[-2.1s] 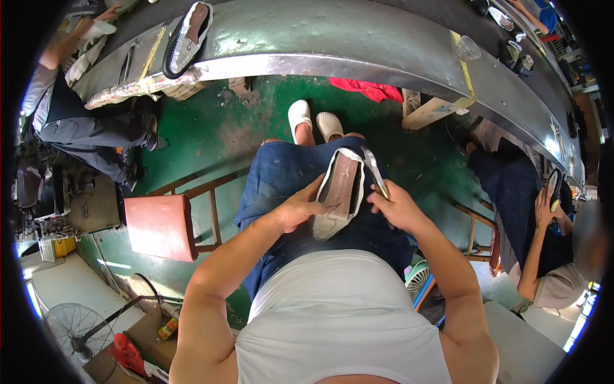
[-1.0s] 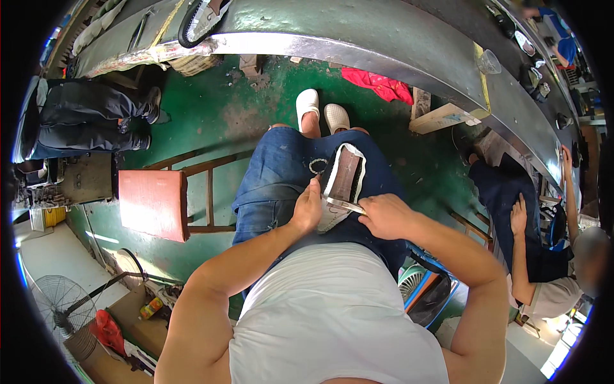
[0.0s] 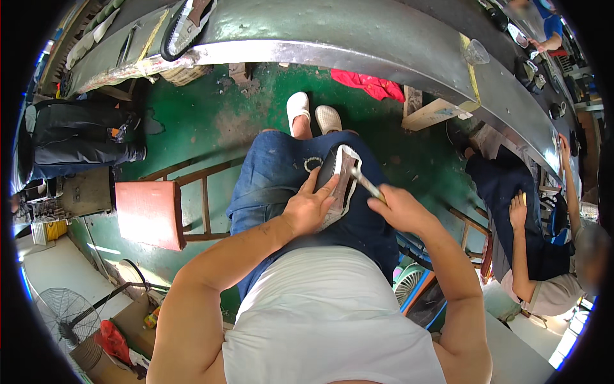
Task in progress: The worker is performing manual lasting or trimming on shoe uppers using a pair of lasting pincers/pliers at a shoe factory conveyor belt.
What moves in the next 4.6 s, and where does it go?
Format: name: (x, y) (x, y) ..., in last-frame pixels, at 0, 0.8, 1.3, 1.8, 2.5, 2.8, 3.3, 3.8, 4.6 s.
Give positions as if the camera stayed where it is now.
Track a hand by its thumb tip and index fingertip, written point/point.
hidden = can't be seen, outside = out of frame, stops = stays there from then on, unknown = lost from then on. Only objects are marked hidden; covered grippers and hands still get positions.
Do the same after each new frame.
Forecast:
metal lasting pincers: (368, 185) (339, 209) (364, 212) (375, 211) (354, 185) (359, 194) (357, 191) (346, 184) (366, 198)
black shoe on a last: (337, 184) (333, 190) (333, 185) (312, 169) (320, 190) (327, 188) (337, 188) stops
left hand: (332, 202)/(337, 177) (321, 215)/(308, 182) (318, 224)/(310, 175) (320, 145)/(309, 129) (333, 134)/(341, 152) (323, 166)/(334, 165) (329, 182)/(326, 179) (315, 168)/(330, 170) (335, 170)/(333, 163)
right hand: (371, 202)/(379, 201) (345, 220)/(357, 221) (360, 233)/(363, 225) (370, 230)/(368, 221) (355, 196)/(353, 205) (362, 217)/(363, 214) (365, 214)/(368, 212) (354, 199)/(366, 203) (369, 212)/(364, 222)

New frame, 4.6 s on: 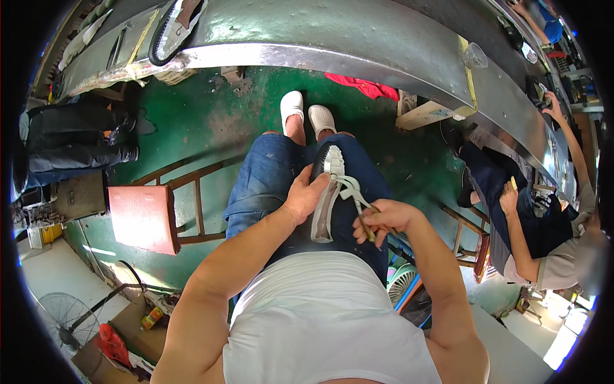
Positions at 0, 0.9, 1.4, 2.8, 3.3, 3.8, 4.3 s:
metal lasting pincers: (359, 203) (352, 209) (340, 215) (351, 231) (343, 196) (365, 199) (367, 199)
black shoe on a last: (326, 193) (322, 195) (323, 196) (336, 193) (329, 192) (313, 62) outside
left hand: (328, 174)/(326, 166) (334, 178)/(330, 171) (332, 179)/(330, 175) (330, 206)/(311, 172) (325, 218)/(303, 176) (289, 94)/(296, 62) outside
right hand: (362, 216)/(357, 226) (362, 225)/(362, 210) (354, 229)/(357, 218) (358, 247)/(365, 245) (352, 204)/(358, 213) (369, 204)/(359, 216) (371, 202)/(359, 216)

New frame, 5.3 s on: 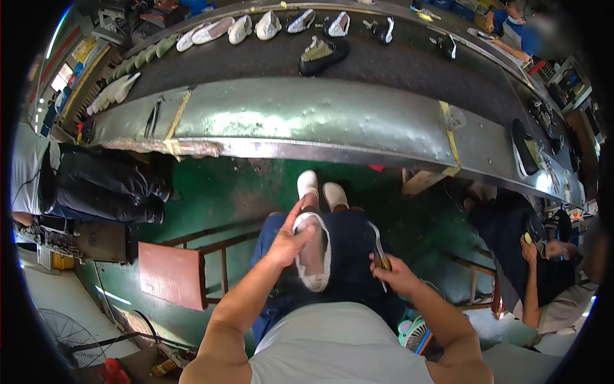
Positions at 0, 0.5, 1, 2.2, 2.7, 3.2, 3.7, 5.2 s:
metal lasting pincers: (380, 252) (353, 265) (351, 259) (376, 265) (365, 240) (360, 235) (377, 253) (363, 253)
black shoe on a last: (312, 250) (325, 262) (324, 263) (324, 247) (329, 264) (333, 253) (343, 253) (346, 249)
left hand: (313, 225)/(304, 199) (319, 235)/(323, 219) (322, 238)/(324, 219) (327, 256)/(313, 220) (336, 289)/(327, 250) (324, 248)/(328, 244) (334, 272)/(332, 246) (336, 257)/(336, 236)
right hand: (374, 268)/(371, 263) (350, 283)/(348, 276) (346, 271)/(347, 274) (368, 288)/(367, 278) (350, 262)/(350, 246) (344, 257)/(353, 245) (374, 267)/(375, 262) (373, 263)/(378, 258)

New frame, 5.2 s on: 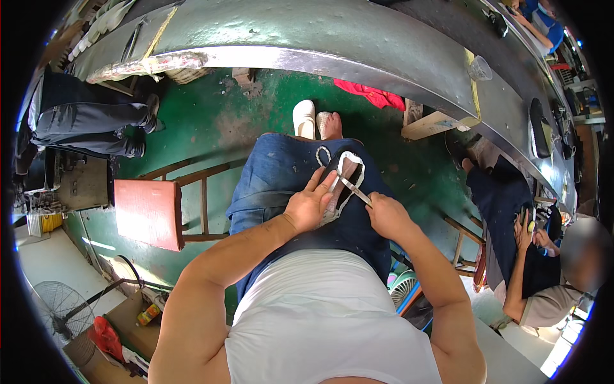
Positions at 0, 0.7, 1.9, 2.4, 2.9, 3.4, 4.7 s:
metal lasting pincers: (358, 193) (348, 177) (382, 204) (364, 205) (351, 195) (337, 188) (357, 193)
black shoe on a last: (340, 186) (331, 187) (326, 168) (329, 186) (329, 186) (320, 185) (323, 185)
left hand: (327, 194)/(330, 170) (318, 197)/(308, 181) (325, 174)/(313, 142) (326, 187)/(320, 157) (323, 175)/(319, 174) (314, 161)/(317, 159) (335, 170)/(320, 163)
right hand: (368, 206)/(373, 200) (352, 192)/(363, 197) (372, 224)/(373, 217) (366, 226)/(365, 223) (354, 218)/(356, 220) (339, 205)/(347, 210) (360, 209)/(366, 216)

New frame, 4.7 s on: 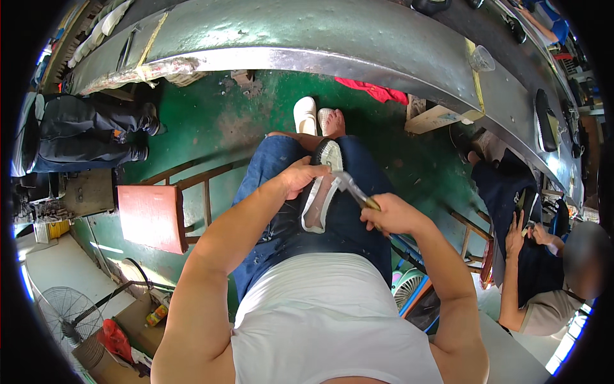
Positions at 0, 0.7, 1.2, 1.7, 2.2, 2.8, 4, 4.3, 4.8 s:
metal lasting pincers: (357, 193) (356, 213) (346, 191) (349, 223) (354, 227) (371, 200) (394, 10) stops
black shoe on a last: (322, 185) (330, 190) (329, 187) (328, 187) (332, 191) (323, 182) outside outside outside
left hand: (334, 169)/(319, 162) (335, 188)/(324, 169) (329, 192)/(312, 158) (334, 192)/(320, 160) (325, 218)/(307, 177) (315, 207)/(305, 173) outside outside outside
right hand: (360, 209)/(367, 216) (363, 227)/(370, 230) (352, 204)/(361, 206) (356, 240)/(366, 240) (363, 236)/(375, 239) (377, 214)/(379, 223) (402, 24)/(415, 15) stops

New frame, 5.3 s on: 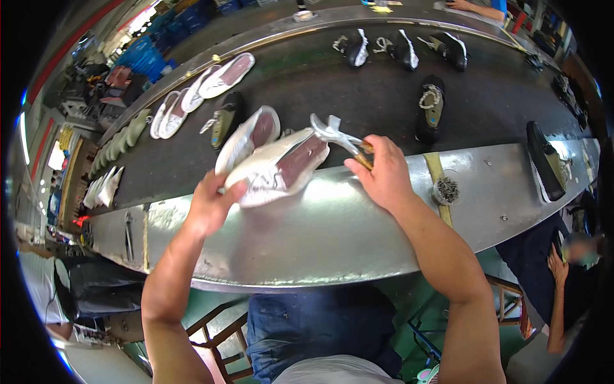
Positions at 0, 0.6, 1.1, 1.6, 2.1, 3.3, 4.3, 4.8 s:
metal lasting pincers: (343, 140) (346, 194) (366, 336) (302, 359) (331, 339) (333, 340) (370, 346) (367, 347)
white shoe on a last: (248, 139) (215, 208) stops
white shoe on a last: (280, 168) (257, 259) (301, 377) (310, 375) (304, 365) (308, 362) outside (327, 352)
left hand: (242, 183)/(240, 180) (283, 225)/(264, 190) (312, 354)/(297, 317) (318, 344)/(311, 325) (302, 336)/(300, 319) (306, 336)/(305, 320) outside (327, 340)/(324, 322)
right hand: (348, 165)/(367, 140) (354, 219)/(373, 194) (358, 358)/(364, 341) (326, 353)/(310, 349) (331, 356)/(338, 352) (341, 353)/(350, 348) (366, 365)/(363, 344) (363, 364)/(363, 352)

